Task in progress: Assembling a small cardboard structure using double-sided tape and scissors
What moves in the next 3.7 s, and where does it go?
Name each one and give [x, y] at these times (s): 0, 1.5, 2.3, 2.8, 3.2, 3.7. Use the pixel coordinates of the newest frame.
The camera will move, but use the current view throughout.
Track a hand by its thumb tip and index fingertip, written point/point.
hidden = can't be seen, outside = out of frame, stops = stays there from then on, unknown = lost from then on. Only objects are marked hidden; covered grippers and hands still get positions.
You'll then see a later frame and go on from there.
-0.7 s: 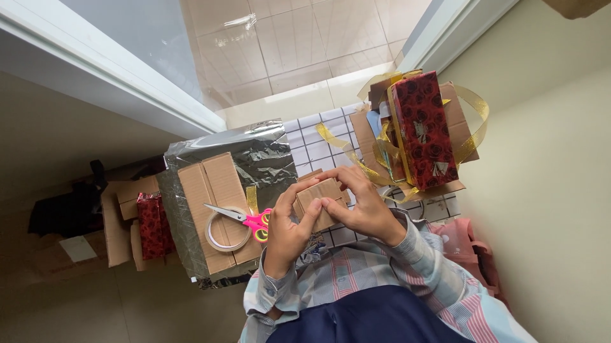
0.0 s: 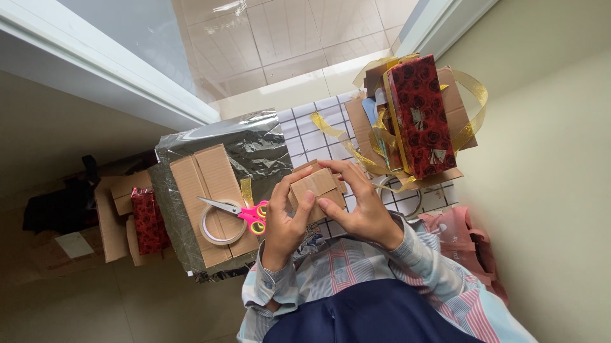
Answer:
small brown cardboard box: [316, 192] [315, 196] [316, 192] [313, 199] stops
left hand: [312, 192]/[311, 167] [310, 211]/[301, 188] [325, 208]/[307, 185] [305, 216]/[298, 201] [308, 221]/[294, 203] [323, 228]/[309, 204]
right hand: [319, 203]/[318, 161] [335, 220]/[320, 199] [314, 229]/[320, 190] [319, 228]/[319, 195] [326, 223]/[315, 208] [332, 223]/[317, 209]

